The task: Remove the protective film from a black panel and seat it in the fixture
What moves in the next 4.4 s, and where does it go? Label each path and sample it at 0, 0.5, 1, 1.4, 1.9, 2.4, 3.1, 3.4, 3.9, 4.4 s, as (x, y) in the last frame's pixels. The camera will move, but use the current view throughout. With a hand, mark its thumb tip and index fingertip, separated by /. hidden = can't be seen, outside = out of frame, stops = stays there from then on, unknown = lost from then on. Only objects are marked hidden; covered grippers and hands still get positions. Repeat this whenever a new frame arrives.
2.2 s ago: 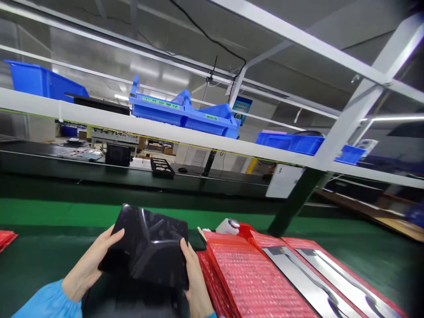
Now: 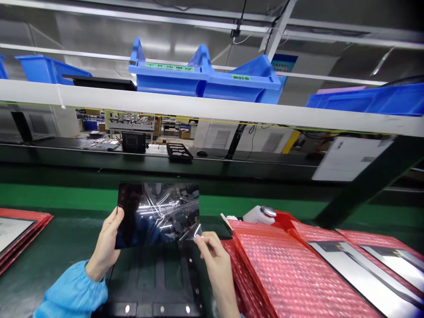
black display panel with protective film: (158, 214) (158, 215) (161, 218) (162, 220) (166, 224) (165, 225) (170, 229) (170, 230) (170, 231) (172, 232)
left hand: (123, 207)/(126, 200) (125, 208)/(128, 200) (129, 209)/(131, 202) (129, 209)/(130, 204) (134, 212)/(139, 204) (131, 212)/(134, 204) (137, 213)/(142, 206) (138, 212)/(144, 205) (136, 213)/(141, 208) (136, 213)/(141, 207)
right hand: (197, 237)/(200, 248) (199, 236)/(205, 236) (199, 236)/(201, 234) (200, 238)/(202, 241) (201, 233)/(204, 229) (205, 236)/(205, 236) (209, 233)/(210, 233) stops

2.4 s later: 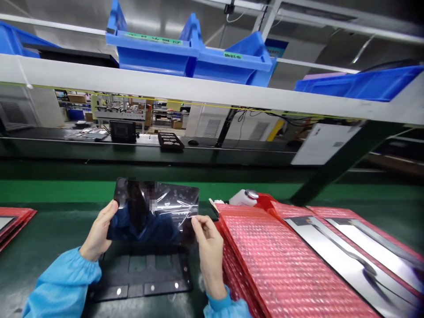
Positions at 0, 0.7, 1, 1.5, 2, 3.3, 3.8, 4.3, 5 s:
black display panel with protective film: (154, 212) (159, 216) (159, 216) (160, 217) (161, 219) (162, 219) (158, 216) (155, 215) (159, 218)
left hand: (119, 202)/(123, 194) (126, 203)/(131, 195) (126, 202)/(133, 194) (124, 202)/(130, 197) (124, 203)/(130, 197) unknown
right hand: (194, 219)/(194, 220) (197, 217)/(198, 217) (195, 217)/(198, 217) (197, 218)/(199, 216) (197, 217)/(200, 215) (198, 216)/(200, 217) (177, 242)/(175, 246) (204, 228)/(204, 231) (199, 218)/(200, 219)

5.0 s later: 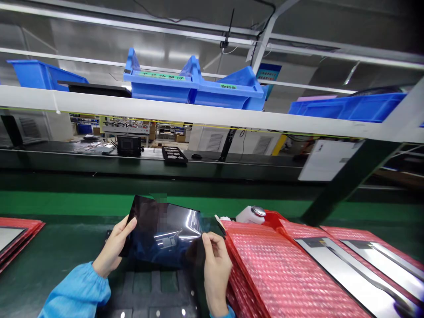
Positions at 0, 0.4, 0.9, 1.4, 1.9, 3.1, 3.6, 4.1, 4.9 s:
right hand: (205, 236)/(206, 237) (206, 235)/(206, 237) (206, 235)/(207, 237) (207, 235)/(207, 236) (206, 235)/(205, 237) (206, 233)/(211, 234) (207, 234)/(199, 230) (196, 234)/(198, 234) (173, 261)/(169, 240)

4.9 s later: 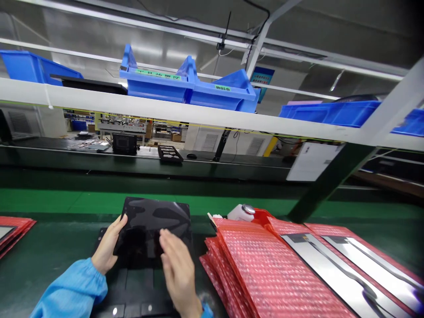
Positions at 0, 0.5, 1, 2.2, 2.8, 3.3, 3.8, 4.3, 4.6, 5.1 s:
black display panel with protective film: (155, 231) (155, 224) (155, 223) (153, 222) stops
left hand: (130, 216)/(133, 209) (127, 214)/(129, 209) (127, 213)/(129, 209) (125, 214)/(127, 208) (124, 214)/(126, 207) stops
right hand: (165, 257)/(162, 237) (114, 317)/(121, 266) outside/(123, 265) (127, 288)/(131, 256) (140, 269)/(143, 245) (153, 258)/(157, 233) (164, 249)/(167, 229) (169, 244)/(173, 225) (179, 237)/(184, 217) (168, 249)/(172, 223)

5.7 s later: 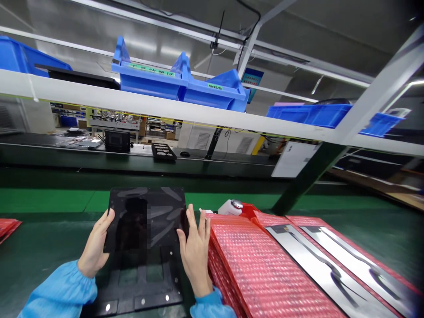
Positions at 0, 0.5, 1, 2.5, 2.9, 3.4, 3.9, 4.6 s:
black display panel with protective film: (146, 218) (152, 227) (158, 232) (153, 239) (152, 239) (153, 241) (156, 244) (153, 232)
left hand: (117, 211)/(119, 202) (122, 215)/(124, 210) (127, 221)/(127, 215) (129, 219)/(131, 210) (129, 220)/(132, 210) (129, 220)/(132, 210) (132, 223)/(134, 212) (132, 230)/(135, 212)
right hand: (179, 228)/(188, 208) (155, 241)/(167, 215) (142, 249)/(148, 222) (190, 224)/(192, 209) (189, 225)/(189, 214) (189, 225)/(189, 217) (194, 226)/(191, 225) (187, 232)/(182, 233)

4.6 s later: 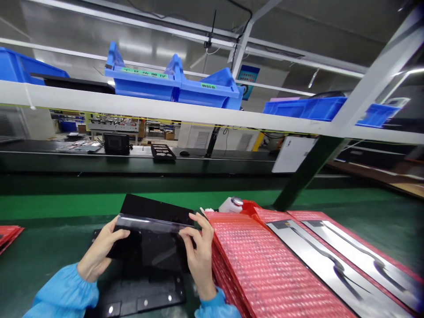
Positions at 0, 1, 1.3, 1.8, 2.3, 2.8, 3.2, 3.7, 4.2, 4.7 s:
black display panel with protective film: (152, 232) (141, 217) (141, 217) (140, 217) (142, 214) (152, 220) (148, 218) (147, 216) (150, 219) (159, 224)
left hand: (132, 232)/(134, 214) (121, 220)/(121, 205) (120, 222)/(120, 204) (120, 222)/(120, 204) (121, 218)/(120, 204) (131, 225)/(128, 208) (127, 222)/(123, 204) (127, 220)/(121, 203) (129, 222)/(123, 205) (129, 223)/(123, 214)
right hand: (186, 231)/(182, 232) (176, 241)/(171, 243) (177, 243)/(171, 245) (177, 245)/(171, 247) (174, 248)/(177, 240) (135, 263)/(145, 229) (132, 265)/(142, 230) (131, 267)/(139, 231) (137, 257)/(144, 226) (132, 261)/(130, 233)

